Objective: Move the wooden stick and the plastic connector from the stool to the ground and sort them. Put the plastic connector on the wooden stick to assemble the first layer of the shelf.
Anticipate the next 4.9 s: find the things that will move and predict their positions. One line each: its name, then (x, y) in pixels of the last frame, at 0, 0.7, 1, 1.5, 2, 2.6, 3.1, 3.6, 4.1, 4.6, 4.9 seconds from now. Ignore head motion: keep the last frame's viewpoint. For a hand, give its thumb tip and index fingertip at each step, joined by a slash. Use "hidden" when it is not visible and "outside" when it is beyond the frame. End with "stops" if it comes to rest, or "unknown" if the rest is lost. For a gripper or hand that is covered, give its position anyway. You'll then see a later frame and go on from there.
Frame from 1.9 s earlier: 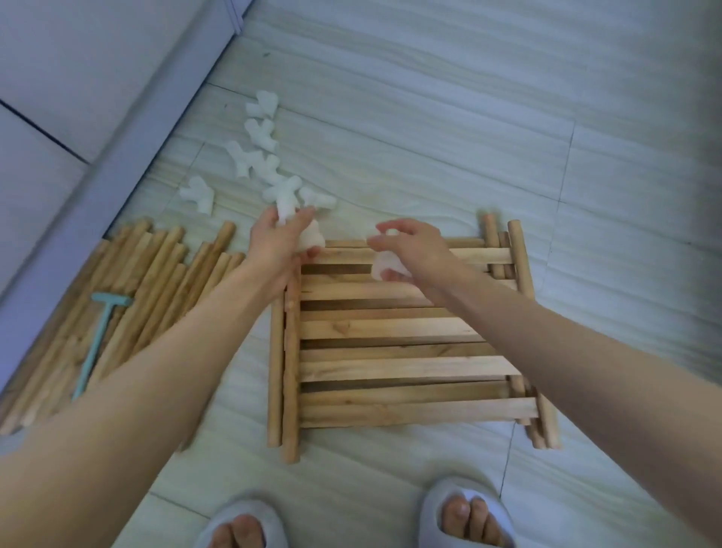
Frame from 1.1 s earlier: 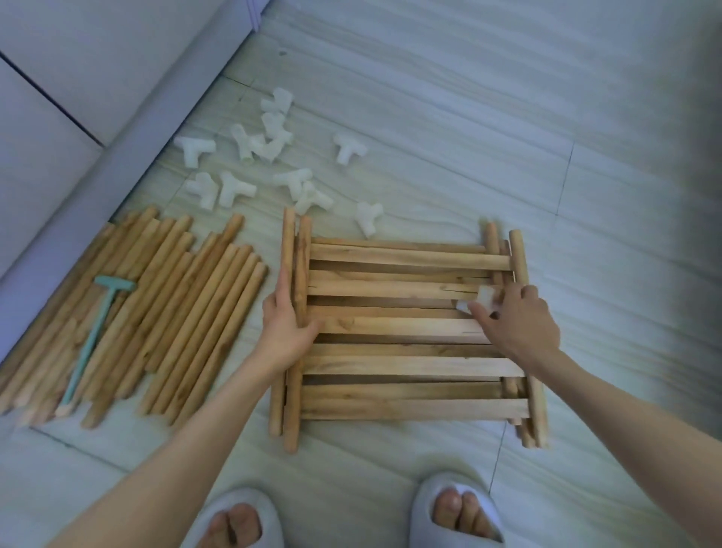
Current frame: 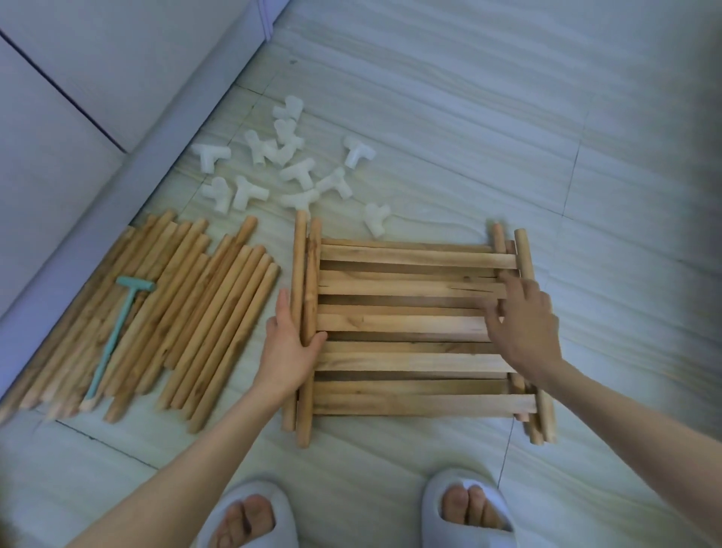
slatted wooden shelf panel: (420, 325) (507, 362) (519, 296) (511, 224) (515, 197) (487, 252) (432, 294) (475, 299) (482, 312) (500, 320) (530, 300)
stack of slatted wooden panels: (406, 311) (505, 347) (517, 297) (512, 232) (523, 198) stops
white plastic three-way connector: (376, 217) (376, 217) (376, 217) (376, 217) (376, 217) (376, 217) (376, 217) (376, 217) (376, 217) (365, 211) (332, 130)
left hand: (327, 329)/(284, 281) (425, 374)/(397, 307) (433, 282)/(413, 239) (416, 259)/(402, 219) (413, 228)/(406, 191) (388, 261)/(371, 251) (325, 342)/(324, 319) (362, 296)/(372, 274) (363, 224)/(355, 191) (367, 216)/(357, 212) (337, 152)/(339, 122)
right hand: (490, 304)/(502, 276) (618, 414)/(634, 419) (618, 352)/(625, 359) (602, 302)/(613, 296) (617, 288)/(599, 276) (609, 363)/(610, 347) (563, 379)/(571, 368) (421, 183)/(455, 147) (459, 180)/(476, 192) (484, 155)/(510, 195) (636, 45)/(619, 127)

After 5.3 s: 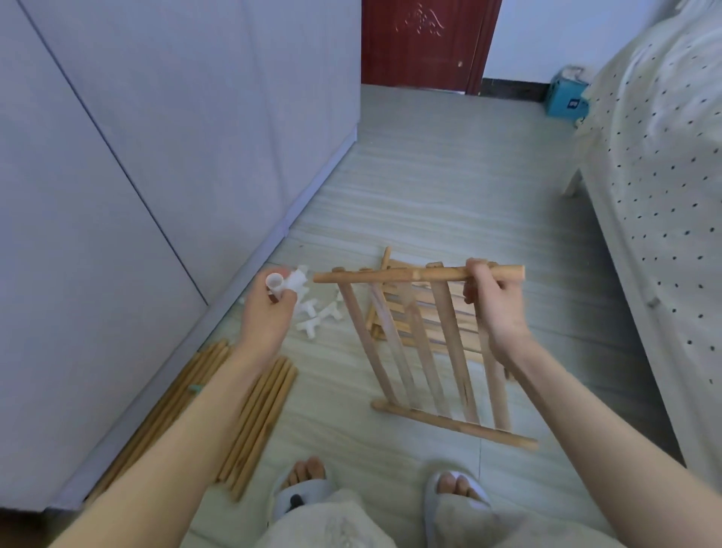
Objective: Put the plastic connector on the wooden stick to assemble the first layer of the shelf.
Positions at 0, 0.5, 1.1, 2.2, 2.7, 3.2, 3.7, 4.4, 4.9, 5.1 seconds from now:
slatted wooden shelf panel: (423, 345) (428, 355) (437, 377) (433, 394) (431, 394) (428, 391) (429, 392) (410, 357) (377, 347) (374, 349)
white plastic three-way connector: (285, 282) (339, 276) (342, 308) (342, 320) (343, 330) (353, 330) (355, 329) (346, 274) (315, 273) (314, 278)
left hand: (288, 289)/(291, 276) (345, 271)/(351, 272) (347, 305)/(352, 301) (347, 326)/(351, 297) (347, 307)/(369, 310) (351, 311)/(368, 313) (354, 305)/(374, 304) (295, 344)/(299, 339) (245, 405)/(245, 385) (240, 398)/(241, 379)
right hand: (469, 261)/(467, 282) (518, 294)/(510, 311) (437, 302)/(448, 270) (385, 325)/(398, 320) (380, 328)/(393, 323) (381, 329)/(402, 330) (385, 328)/(405, 330) (373, 275)/(387, 275) (343, 275)/(363, 276) (340, 278)/(360, 280)

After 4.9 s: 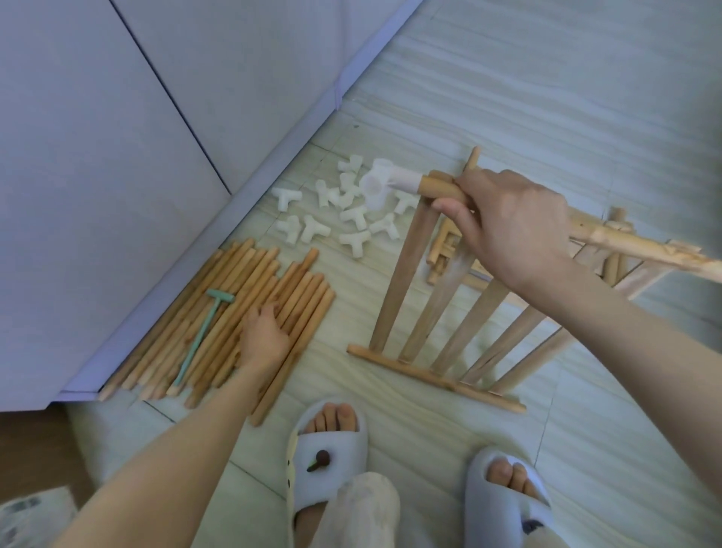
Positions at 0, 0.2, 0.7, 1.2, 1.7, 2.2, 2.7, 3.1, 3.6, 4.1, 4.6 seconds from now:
slatted wooden shelf panel: (472, 322) (467, 325) (462, 338) (447, 338) (442, 337) (439, 339) (441, 341) (441, 338) (437, 337) (435, 341) (448, 377)
white plastic three-way connector: (387, 181) (383, 190) (389, 202) (381, 206) (379, 203) (378, 204) (379, 206) (380, 204) (381, 204) (382, 207) (363, 232)
small teal mallet: (204, 329) (204, 329) (214, 314) (238, 299) (265, 333) stops
round wooden stick: hidden hidden (165, 321) (165, 321) (165, 321) (165, 321) (165, 321) (165, 321) (168, 319) (186, 316) (202, 306)
left hand: (271, 330)/(273, 304) (265, 319)/(268, 295) (200, 336)/(204, 317) (224, 308)/(225, 302) (177, 333)/(191, 317) (182, 339)/(190, 327) (210, 343)/(210, 332) (177, 336)/(178, 322) (181, 330)/(169, 306) (187, 328)/(175, 310) (225, 276)/(231, 276)
right hand: (440, 195)/(470, 202) (435, 200)/(462, 208) (436, 215)/(460, 217) (422, 215)/(448, 216) (415, 215)/(446, 211) (415, 215)/(444, 211) (416, 214)/(446, 214) (417, 213)/(446, 214) (417, 214)/(444, 214) (413, 220)/(445, 220) (401, 255)/(418, 224)

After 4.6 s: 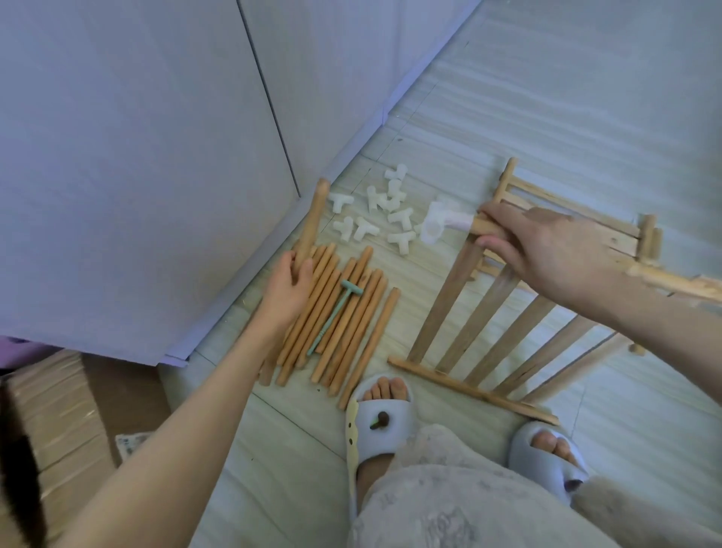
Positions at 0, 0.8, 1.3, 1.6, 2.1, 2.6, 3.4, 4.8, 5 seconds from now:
slatted wooden shelf panel: (513, 337) (569, 347) (570, 349) (574, 348) (578, 344) (598, 325) (596, 330) (654, 331) (640, 326)
white plastic three-way connector: (442, 219) (501, 204) (500, 203) (509, 198) (517, 195) (558, 177) (708, 186) outside outside
round wooden stick: (291, 282) (368, 299) (369, 300) (380, 288) (389, 279) (419, 269) (461, 250) (641, 283) (633, 280)
left hand: (313, 258)/(315, 258) (412, 265)/(437, 257) (414, 267)/(437, 258) (425, 258)/(446, 254) (430, 254)/(445, 251) (447, 258)/(457, 248) (517, 241)/(520, 238) (564, 267)/(550, 250) (577, 266)/(561, 250)
right hand: (477, 236)/(487, 214) (537, 226)/(549, 212) (534, 226)/(547, 213) (543, 222)/(558, 208) (549, 215)/(561, 193) (592, 196)/(584, 189) outside/(653, 207) outside outside/(713, 296)

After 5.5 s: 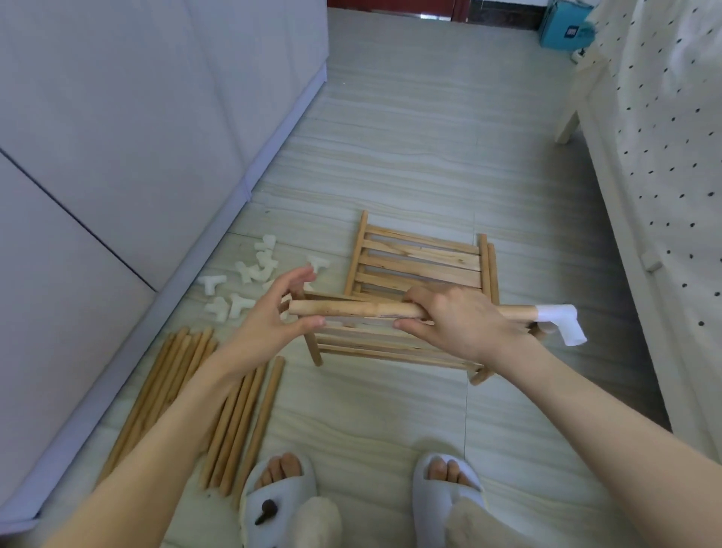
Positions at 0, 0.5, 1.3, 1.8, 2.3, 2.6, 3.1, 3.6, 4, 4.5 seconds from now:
slatted wooden shelf panel: (400, 339) (378, 330) (348, 320) (351, 315) (371, 330) (383, 331) (395, 336) (390, 335) stops
white plastic three-way connector: (562, 321) (533, 315) (465, 299) (470, 285) (522, 304) (539, 310) (556, 319) (555, 321) (558, 325) (563, 332)
white plastic three-way connector: hidden hidden (273, 307) (276, 316) (246, 280) (273, 276) (291, 270) (277, 274) (277, 279) (282, 283)
round wooden stick: (415, 310) (408, 302) (390, 290) (397, 287) (404, 293) (409, 296) (423, 297) (422, 298) (423, 300) (428, 302)
left hand: (327, 318)/(319, 266) (292, 304)/(296, 279) (256, 327)/(258, 298) (273, 326)/(280, 314) (249, 284)/(253, 268) (271, 268)/(283, 263) (290, 270)/(307, 256) (275, 270)/(297, 246) (274, 279)/(293, 256) (279, 281)/(293, 256)
right hand: (389, 315)/(402, 297) (320, 295)/(329, 287) (299, 297)/(289, 300) (306, 294)/(291, 291) (298, 295)/(305, 286) (318, 296)/(334, 293) (331, 288)/(348, 284) (330, 289)/(346, 283) (332, 290)/(348, 286) (335, 292)/(352, 286)

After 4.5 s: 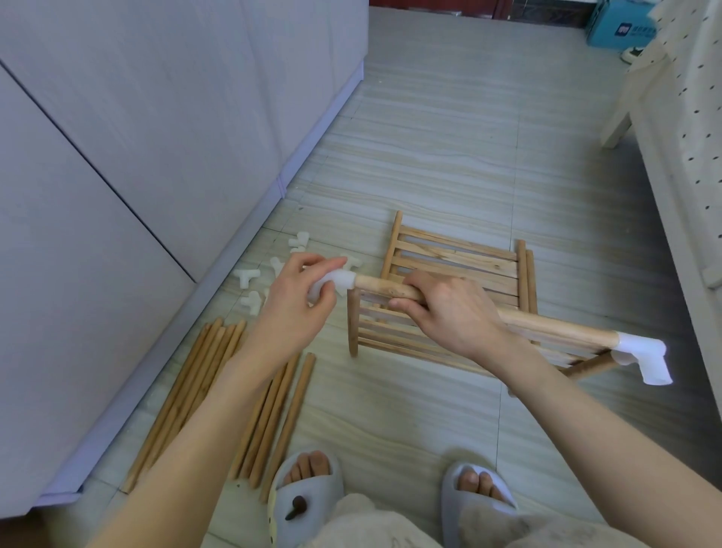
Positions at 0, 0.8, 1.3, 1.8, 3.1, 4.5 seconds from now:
slatted wooden shelf panel: (440, 345) (442, 342) (450, 347) (424, 352) (446, 365) (415, 361)
white plastic three-way connector: (644, 356) (660, 386) (660, 348) (618, 417) (542, 441) (505, 441)
white plastic three-way connector: (334, 282) (362, 289) (365, 292) (486, 229) (611, 342) (581, 333)
round wooden stick: (485, 312) (503, 330) (514, 312) (555, 321) (578, 394) (543, 389)
left hand: (331, 280)/(345, 256) (343, 268)/(365, 254) (352, 273)/(385, 273) (462, 221)/(465, 238) (587, 346)/(570, 334) (538, 327)/(518, 311)
right hand: (387, 295)/(401, 289) (395, 304)/(408, 305) (406, 300)/(420, 306) (516, 222)/(489, 275) (599, 319)/(601, 347) (569, 308)/(551, 330)

